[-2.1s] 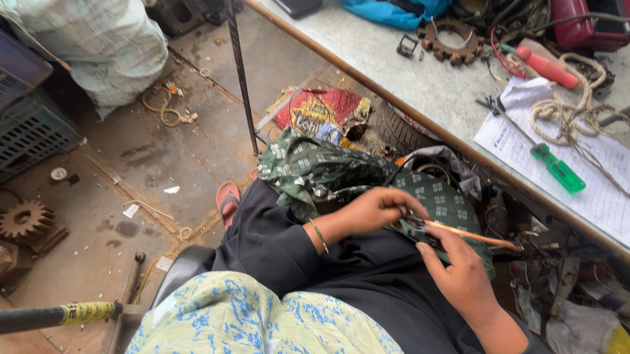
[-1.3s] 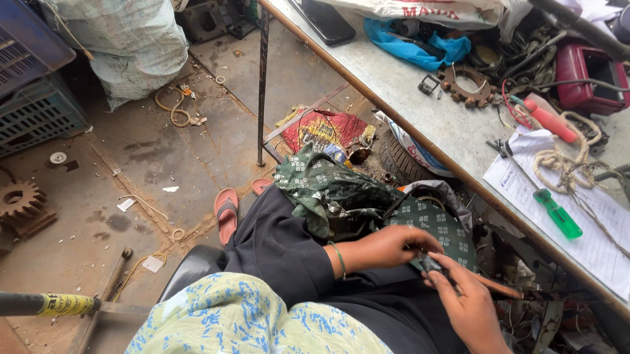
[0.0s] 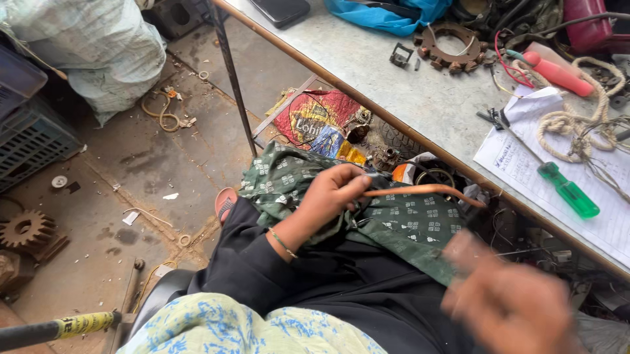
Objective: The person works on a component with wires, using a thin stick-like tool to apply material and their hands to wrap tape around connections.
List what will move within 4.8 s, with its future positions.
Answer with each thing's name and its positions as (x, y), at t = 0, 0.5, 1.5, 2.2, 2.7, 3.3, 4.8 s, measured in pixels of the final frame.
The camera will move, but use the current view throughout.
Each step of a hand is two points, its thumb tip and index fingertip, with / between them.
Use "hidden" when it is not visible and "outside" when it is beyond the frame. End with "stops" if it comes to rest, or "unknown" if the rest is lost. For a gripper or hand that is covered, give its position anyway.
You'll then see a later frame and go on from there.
black cable with orange sleeve: (413, 190) (436, 213) (447, 209) (447, 226) (446, 230) (464, 215) (449, 242)
black insulating tape: (448, 261) (402, 199) (403, 218) (406, 200) (406, 208) (401, 217) (413, 221)
left hand: (369, 181)/(372, 182) (388, 197)/(390, 202) (390, 205)/(408, 198) (395, 209)/(399, 194) (395, 211)/(404, 205) (394, 218)/(405, 205) (402, 218)/(399, 223)
right hand: (450, 277)/(456, 259) (400, 232)/(410, 187) (418, 223)/(407, 218) (420, 215)/(415, 196) (411, 222)/(408, 197) (407, 231)/(408, 211) (433, 214)/(404, 209)

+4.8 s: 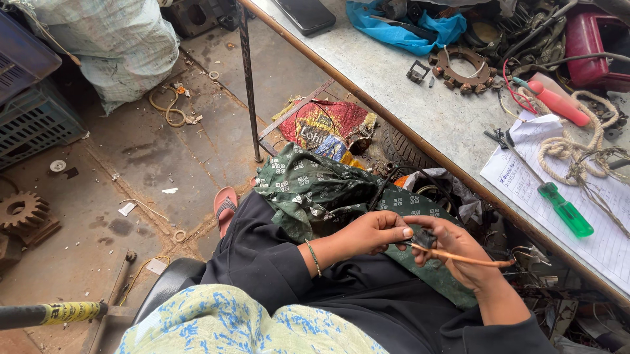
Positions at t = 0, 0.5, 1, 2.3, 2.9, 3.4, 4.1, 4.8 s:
black cable with orange sleeve: (453, 257) (456, 267) (453, 251) (444, 218) (484, 245) (459, 234) (471, 248) (459, 245)
black insulating tape: (418, 234) (416, 237) (408, 231) (407, 228) (422, 237) (406, 212) (417, 231) (411, 223)
left hand: (408, 231)/(404, 236) (410, 239)/(407, 237) (406, 240)/(401, 228) (395, 221)/(404, 209) (415, 254)/(414, 228) (411, 230)/(410, 202) (409, 237)/(415, 220) (411, 236)/(424, 217)
right hand: (439, 228)/(409, 223) (420, 242)/(410, 235) (415, 214)/(409, 220) (403, 243)/(408, 233) (409, 242)/(430, 232) (424, 253)/(430, 236) (427, 237)/(418, 237) (419, 243)/(413, 234)

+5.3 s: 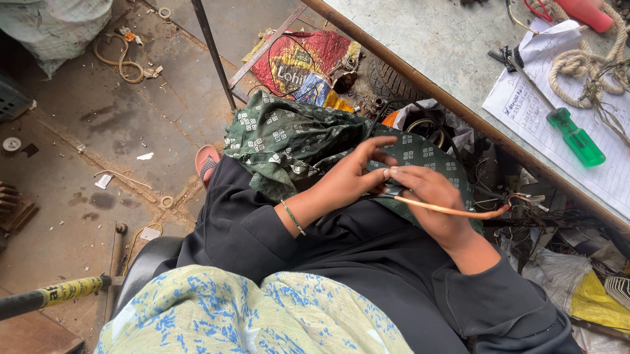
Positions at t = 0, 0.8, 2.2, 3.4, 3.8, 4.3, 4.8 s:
black cable with orange sleeve: (441, 209) (454, 170) (453, 194) (436, 209) (444, 199) (437, 164) (436, 172)
black insulating tape: (393, 186) (403, 179) (402, 168) (356, 106) (401, 158) (398, 166) (389, 197)
left hand: (390, 171)/(397, 142) (387, 183)/(405, 160) (393, 173)/(401, 156) (349, 108)/(357, 111) (390, 152)/(398, 144) (382, 167)/(392, 149) (376, 161)/(387, 148)
right hand: (405, 191)/(398, 169) (419, 183)/(409, 173) (412, 185)/(409, 156) (401, 189)/(397, 165) (397, 187)/(397, 158) (410, 189)/(401, 176) (404, 238)/(390, 235)

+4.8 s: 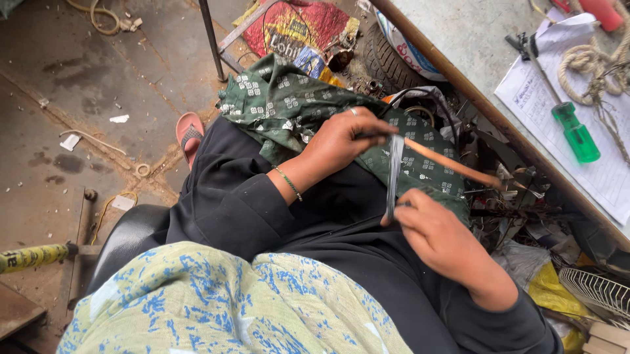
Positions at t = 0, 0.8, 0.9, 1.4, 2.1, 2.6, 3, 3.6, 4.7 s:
black cable with orange sleeve: (443, 160) (422, 199) (435, 201) (463, 201) (476, 162) (473, 158) (379, 172) (376, 138) (428, 170)
black insulating tape: (394, 182) (425, 173) (428, 173) (419, 172) (424, 159) (437, 181) (358, 171) (419, 165) (447, 189)
left hand: (382, 144)/(395, 130) (405, 189)/(403, 182) (406, 183)/(403, 175) (416, 175)/(408, 171) (419, 157)/(430, 142) (415, 116)/(433, 112) (333, 179)/(367, 147) (350, 153)/(349, 142) (366, 154)/(373, 143)
right hand: (405, 225)/(391, 221) (410, 231)/(409, 216) (400, 235)/(407, 208) (402, 186)/(422, 144) (425, 176)/(430, 156) (444, 225)/(455, 211) (370, 176)/(354, 166) (447, 208)/(380, 181) (449, 172)/(431, 167)

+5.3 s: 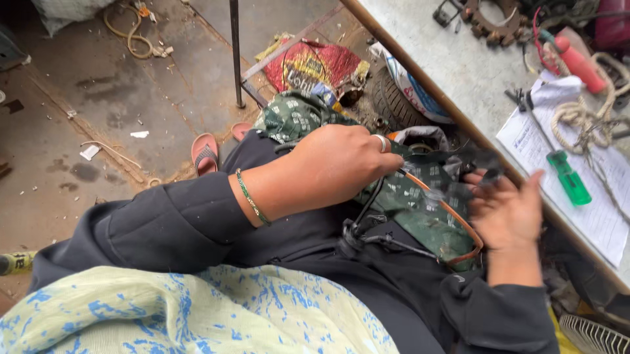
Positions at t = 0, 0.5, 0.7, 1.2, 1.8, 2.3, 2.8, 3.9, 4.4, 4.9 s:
black cable with orange sleeve: (443, 204) (453, 199) (448, 196) (439, 196) (407, 188) (438, 210) (432, 203) (455, 226) (430, 211) (426, 230)
black insulating tape: (472, 179) (394, 214) (384, 195) (485, 197) (415, 202) (479, 203) (413, 219) (553, 158) (407, 226) (562, 300)
left hand: (374, 173)/(387, 168) (365, 163)/(372, 159) (373, 173)/(377, 167) (371, 177)/(379, 175) (377, 184)/(381, 180) (372, 187)/(379, 183) (382, 186)/(383, 180) (424, 192)/(434, 184) (416, 154)/(424, 148) (410, 168)/(396, 159)
right hand: (544, 171)/(485, 181) (416, 282)/(418, 255) (371, 247)/(383, 195) (509, 204)/(507, 183) (420, 217)/(428, 183) (510, 188)/(507, 185) (445, 230)/(441, 203) (590, 221)/(600, 208) (444, 250)/(433, 228) (526, 240)/(544, 210)

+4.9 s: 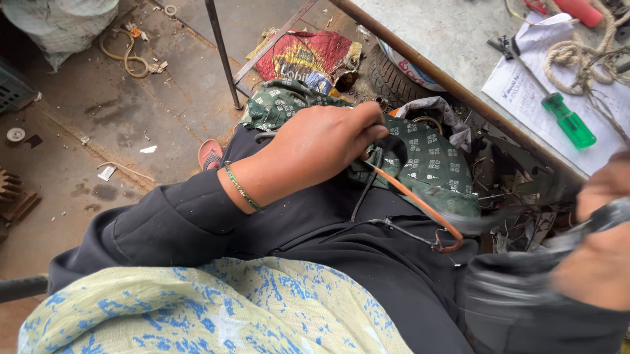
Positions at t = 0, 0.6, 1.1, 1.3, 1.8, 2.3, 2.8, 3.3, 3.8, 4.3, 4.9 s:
black cable with orange sleeve: (408, 194) (418, 179) (412, 183) (420, 179) (420, 194) (418, 182) (416, 159) (422, 170) (404, 161) (417, 185) (401, 159)
black insulating tape: (551, 246) (397, 139) (427, 162) (457, 158) (464, 142) (428, 135) (449, 229) (374, 183) (405, 149) (376, 208) (490, 212)
left hand: (383, 133)/(370, 127) (396, 123)/(392, 117) (389, 178)/(393, 152) (372, 168)/(380, 162) (371, 170)/(396, 152) (356, 159)/(379, 154) (354, 153)/(363, 143) (357, 156)/(362, 147) (367, 174)/(367, 164) (358, 159)/(353, 156) (364, 134)/(356, 128)
right hand: (513, 190)/(528, 156) (445, 204)/(449, 185) (415, 163)/(417, 153) (438, 155)/(433, 161) (442, 151)/(427, 137) (454, 122)/(430, 126) (456, 196)/(457, 189) (371, 188)/(375, 171) (415, 148)/(416, 142) (384, 269)/(376, 228) (497, 253)/(507, 215)

